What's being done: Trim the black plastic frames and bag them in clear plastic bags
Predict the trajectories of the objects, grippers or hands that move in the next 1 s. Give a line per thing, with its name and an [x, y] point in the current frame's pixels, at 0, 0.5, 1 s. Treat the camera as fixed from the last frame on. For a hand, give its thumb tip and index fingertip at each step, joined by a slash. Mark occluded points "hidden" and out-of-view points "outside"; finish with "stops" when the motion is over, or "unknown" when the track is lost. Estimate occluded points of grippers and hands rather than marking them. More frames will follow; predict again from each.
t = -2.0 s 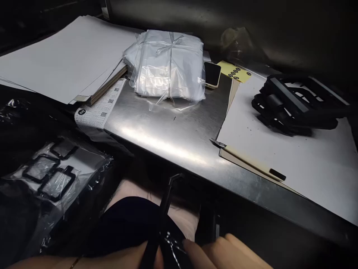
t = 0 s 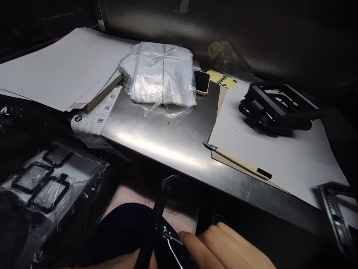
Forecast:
black plastic frame: [182, 224] [173, 213] [166, 203]

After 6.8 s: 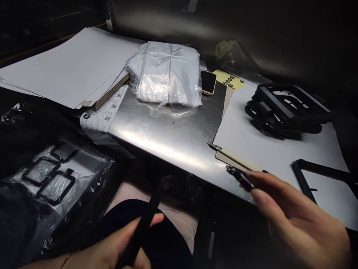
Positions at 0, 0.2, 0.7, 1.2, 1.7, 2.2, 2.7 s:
black plastic frame: [171, 228] [166, 228] [150, 225] [124, 207] [110, 213] [150, 223] [154, 221]
metal nail clipper: [241, 178] [261, 169] [259, 158] stops
cream-handled craft knife: [236, 159] [236, 159] [236, 159] [236, 159] [243, 158] [200, 188] [220, 191]
left hand: [139, 262]/[156, 220] [136, 234]/[158, 203] [110, 173]/[146, 201] [155, 171]/[155, 179] [173, 187]/[168, 205] [181, 198]/[188, 200] [149, 211]/[175, 198]
right hand: [246, 185]/[243, 174] [262, 170]/[264, 159] [188, 249]/[187, 253] unknown

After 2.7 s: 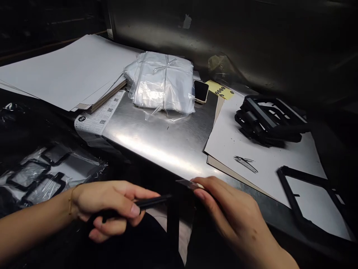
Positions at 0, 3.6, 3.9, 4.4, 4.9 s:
black plastic frame: [143, 224] [136, 228] [136, 228] [135, 231] [134, 231]
cream-handled craft knife: [210, 194] [213, 225] [217, 235] stops
left hand: [138, 214]/[165, 201] [128, 217]/[147, 198] [131, 216]/[151, 197] [127, 222]/[152, 203] [126, 222]/[153, 205]
right hand: [197, 193]/[189, 187] [194, 220]/[193, 233] [211, 226]/[190, 206] unknown

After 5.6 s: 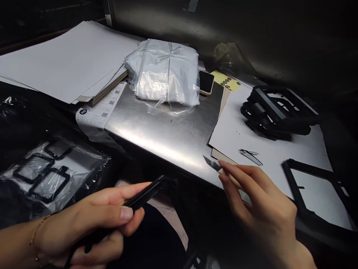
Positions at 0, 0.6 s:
cream-handled craft knife: [243, 183] [233, 158]
left hand: [138, 208]/[155, 214] [141, 203]/[141, 221]
right hand: [221, 175]/[217, 161] [180, 191]/[170, 185]

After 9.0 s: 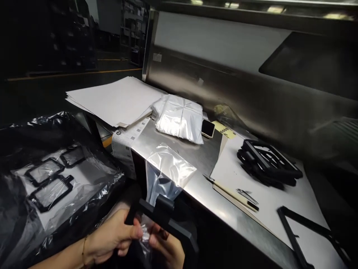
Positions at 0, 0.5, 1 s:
black plastic frame: [162, 228] [134, 221] hidden
clear plastic bag: [165, 183] [171, 204] [167, 194]
left hand: [149, 225]/[139, 228] [122, 211]/[118, 215] [148, 211]/[146, 215]

